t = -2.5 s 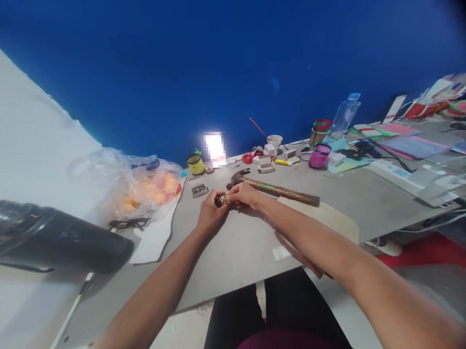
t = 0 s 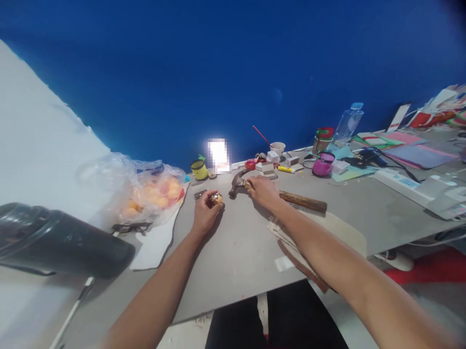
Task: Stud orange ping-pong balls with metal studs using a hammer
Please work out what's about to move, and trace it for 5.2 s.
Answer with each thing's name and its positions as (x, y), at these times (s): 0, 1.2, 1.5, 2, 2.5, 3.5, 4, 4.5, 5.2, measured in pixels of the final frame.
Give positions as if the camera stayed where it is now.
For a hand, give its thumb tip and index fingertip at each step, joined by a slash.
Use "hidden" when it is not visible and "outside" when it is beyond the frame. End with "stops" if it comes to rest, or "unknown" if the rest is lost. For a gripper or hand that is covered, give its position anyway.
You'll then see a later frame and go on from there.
left hand: (222, 203)/(217, 193) (230, 211)/(228, 201) stops
right hand: (249, 190)/(249, 185) (198, 195)/(197, 192) (197, 195)/(195, 191) (198, 194)/(196, 193) (198, 194)/(196, 191) (235, 188)/(234, 191) (229, 199)/(233, 197) (228, 200)/(234, 199) (227, 205)/(230, 203)

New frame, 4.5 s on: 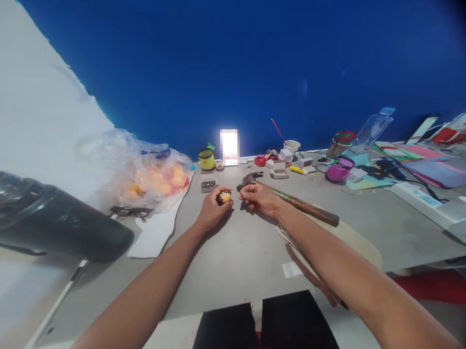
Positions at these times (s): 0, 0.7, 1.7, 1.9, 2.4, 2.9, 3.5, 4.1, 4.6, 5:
orange ping-pong ball with metal studs: (224, 197) (230, 199) (234, 204) (234, 205) (232, 204) (224, 195) (217, 195) (219, 197) (219, 193) (222, 193)
claw hammer with wooden handle: (287, 199) (287, 199) (287, 199) (287, 199) (287, 199) (287, 198) (271, 188) (272, 185) (279, 185) (287, 197)
left hand: (232, 203)/(230, 191) (236, 206)/(236, 194) (238, 209)/(237, 205) (237, 209)/(237, 205) (236, 208)/(236, 204) (231, 202)/(227, 190) (227, 199)/(225, 191) (229, 201)/(225, 194) (226, 200)/(222, 189) (229, 198)/(226, 188)
right hand: (238, 195)/(242, 194) (236, 201)/(239, 199) (235, 206)/(238, 205) (235, 207)/(238, 205) (234, 205)/(237, 205) (257, 190)/(263, 186) (245, 183)/(244, 177) (247, 183)/(242, 177) (254, 180)/(251, 170) (259, 188)/(257, 185)

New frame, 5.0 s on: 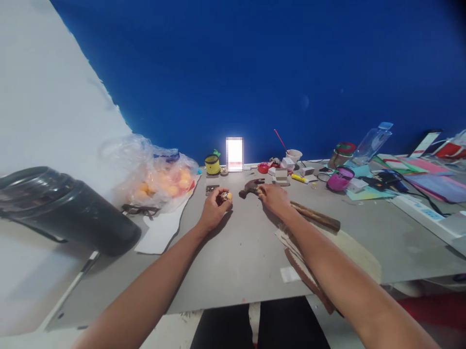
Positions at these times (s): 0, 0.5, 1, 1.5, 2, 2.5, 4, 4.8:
orange ping-pong ball with metal studs: (225, 197) (233, 204) (229, 210) (229, 209) (230, 202) (229, 200) (231, 203) (231, 204)
left hand: (232, 202)/(229, 192) (238, 209)/(239, 202) (240, 212)/(236, 207) (239, 212)/(237, 203) (236, 208)/(234, 199) (237, 207)/(233, 195) (238, 209)/(238, 199) (237, 209)/(238, 201)
right hand: (261, 194)/(259, 191) (239, 188)/(237, 189) (209, 189)/(207, 184) (210, 189)/(208, 186) (225, 180)/(223, 182) (242, 197)/(246, 193) (235, 207)/(237, 205) (235, 208)/(237, 205)

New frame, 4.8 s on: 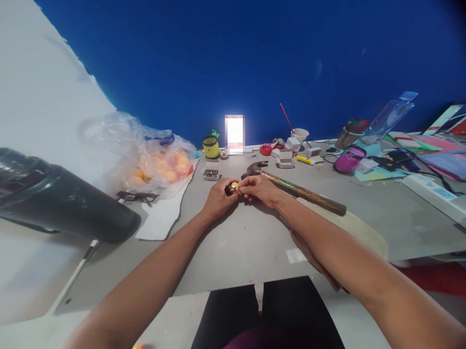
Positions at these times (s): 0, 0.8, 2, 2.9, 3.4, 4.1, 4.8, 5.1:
orange ping-pong ball with metal studs: (232, 188) (232, 187) (224, 183) (222, 179) (224, 178) (232, 188) (235, 195) (230, 195)
claw hammer with wooden handle: (294, 189) (294, 189) (282, 175) (291, 170) (295, 185) stops
left hand: (239, 193)/(239, 185) (238, 191)/(239, 185) (234, 187)/(230, 181) (229, 185)/(223, 175) (231, 184)/(229, 173) (241, 190)/(240, 185) (239, 199)/(241, 196) (242, 199)/(241, 190)
right hand: (237, 192)/(239, 189) (235, 189)/(238, 189) (250, 171)/(249, 165) (262, 166)/(259, 160) (266, 174)/(265, 168) (263, 172)/(265, 169) (213, 173)/(209, 172) unknown

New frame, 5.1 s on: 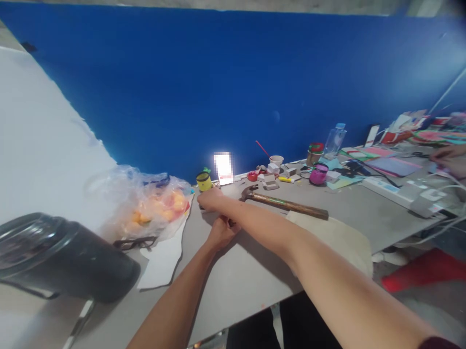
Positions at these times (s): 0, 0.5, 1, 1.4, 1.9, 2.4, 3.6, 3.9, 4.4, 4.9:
orange ping-pong ball with metal studs: (230, 223) (232, 222) (232, 217) (232, 212) (234, 215) (233, 216) (235, 219) stops

